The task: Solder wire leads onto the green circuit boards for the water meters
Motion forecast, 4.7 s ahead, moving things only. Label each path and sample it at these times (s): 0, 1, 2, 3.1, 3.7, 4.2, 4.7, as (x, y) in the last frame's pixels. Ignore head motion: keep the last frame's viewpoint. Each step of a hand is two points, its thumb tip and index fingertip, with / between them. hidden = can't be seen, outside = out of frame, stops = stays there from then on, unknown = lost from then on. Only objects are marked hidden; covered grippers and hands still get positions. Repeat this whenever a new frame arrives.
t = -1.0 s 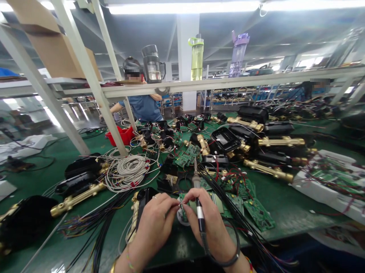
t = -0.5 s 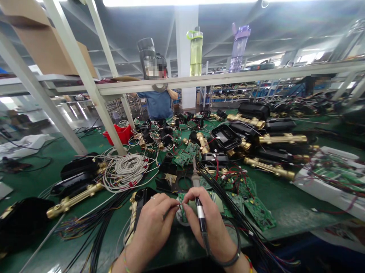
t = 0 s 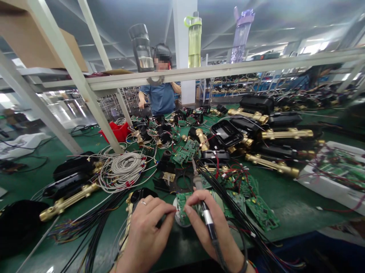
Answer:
soldering iron: (204, 209) (231, 207) (226, 208) (229, 207) stops
right hand: (191, 205)/(191, 208) (223, 191)/(232, 210) (217, 192)/(225, 210) (220, 192)/(229, 210) stops

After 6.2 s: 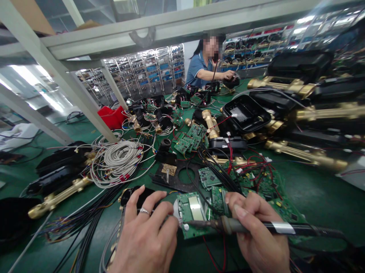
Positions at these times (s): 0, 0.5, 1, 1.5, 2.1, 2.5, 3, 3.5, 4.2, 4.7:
soldering iron: (248, 226) (248, 225) (250, 224) (255, 223) (247, 225) (246, 224) (253, 222) (254, 216) (207, 214) (203, 205)
green circuit board with LCD: (192, 215) (192, 215) (192, 215) (192, 215) (192, 215) (192, 215) (192, 215) (192, 215) (190, 216) (188, 206)
black water meter housing with brass pipe: (134, 202) (134, 202) (134, 202) (134, 202) (134, 202) (134, 202) (134, 202) (134, 202) (133, 227) (119, 236)
left hand: (177, 220)/(180, 226) (176, 221)/(179, 227) (176, 220)/(179, 226) (176, 221)/(178, 227) (177, 221)/(179, 226) (176, 221)/(178, 225) (176, 221)/(178, 227) (176, 222)/(179, 227) (151, 226)/(154, 201) (138, 220)/(134, 190)
right hand: (235, 201)/(246, 224) (235, 201)/(246, 224) (238, 200)/(250, 223) (245, 200)/(254, 222) (236, 200)/(246, 222) (235, 201)/(245, 224) (240, 198)/(252, 221) (243, 206)/(234, 198) (184, 239)/(193, 224) (182, 220)/(189, 214)

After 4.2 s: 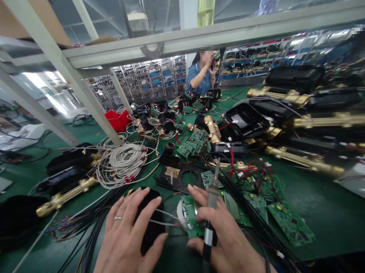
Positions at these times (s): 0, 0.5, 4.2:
soldering iron: (210, 215) (206, 206) (203, 214)
green circuit board with LCD: (194, 216) (192, 207) (189, 237)
left hand: (157, 225)/(160, 200) (144, 219)/(141, 189) unknown
right hand: (189, 238)/(197, 223) (186, 220)/(193, 214) (171, 219)/(184, 220)

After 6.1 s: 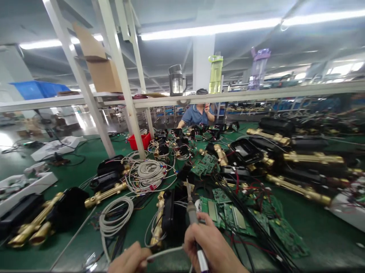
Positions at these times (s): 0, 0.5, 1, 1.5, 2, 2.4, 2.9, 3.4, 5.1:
soldering iron: (195, 231) (201, 219) (207, 215) (189, 211) (184, 211) (180, 210) (188, 209) (191, 209) (222, 209)
black water meter housing with brass pipe: (168, 217) (168, 217) (168, 217) (171, 216) (170, 216) (169, 216) (172, 213) (171, 215) (175, 197)
coiled grey cable: (116, 216) (116, 214) (116, 213) (116, 212) (117, 211) (116, 211) (114, 213) (111, 215) (137, 194)
right hand: (195, 246)/(191, 252) (196, 235)/(197, 244) (198, 217)/(198, 224) (188, 218)/(181, 221) (183, 215)/(177, 220) (181, 218)/(174, 219) (188, 211)/(182, 216) (189, 209)/(185, 213) (212, 208)/(211, 211)

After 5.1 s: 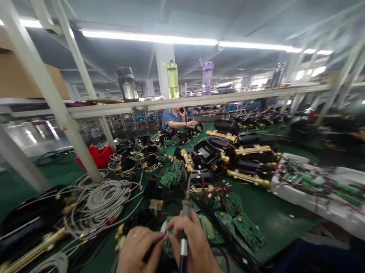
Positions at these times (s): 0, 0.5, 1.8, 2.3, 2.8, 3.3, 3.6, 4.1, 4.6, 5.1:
soldering iron: (185, 231) (183, 228) (187, 231) (185, 236) (185, 230) (226, 231) (224, 248) (214, 260) (211, 258) (210, 257)
coiled grey cable: (48, 265) outside outside outside outside outside outside (56, 270) (58, 268) (58, 268)
left hand: (160, 245)/(162, 241) (161, 239)/(164, 240) (164, 242)/(167, 246) (158, 245)/(159, 254) (161, 238)/(160, 248) stops
right hand: (174, 233)/(173, 240) (173, 231)/(173, 238) (174, 233)/(177, 245) (173, 256)/(176, 247) (168, 265)/(179, 240) (258, 232)/(218, 222) (223, 233)/(227, 252) (212, 244)/(218, 266) (209, 243)/(213, 263) (208, 241)/(214, 263)

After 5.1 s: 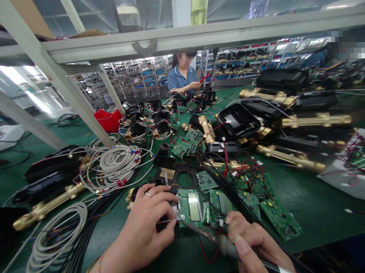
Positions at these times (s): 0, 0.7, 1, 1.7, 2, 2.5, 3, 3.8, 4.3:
soldering iron: (240, 253) (242, 253) (247, 253) (252, 259) (249, 256) (246, 253) (244, 231) (256, 244) (251, 243)
left hand: (168, 216)/(173, 224) (169, 216)/(175, 224) (169, 215)/(174, 224) (169, 215)/(181, 214) (170, 217)/(177, 226) (172, 217)/(179, 226) (170, 221)/(178, 222) (170, 221)/(178, 228) (171, 220)/(177, 229)
right hand: (238, 233)/(245, 260) (241, 232)/(248, 258) (248, 233)/(255, 260) (255, 239)/(259, 264) (248, 235)/(255, 261) (247, 234)/(251, 258) (244, 213)/(237, 229) (248, 219)/(249, 243) (240, 218)/(242, 242)

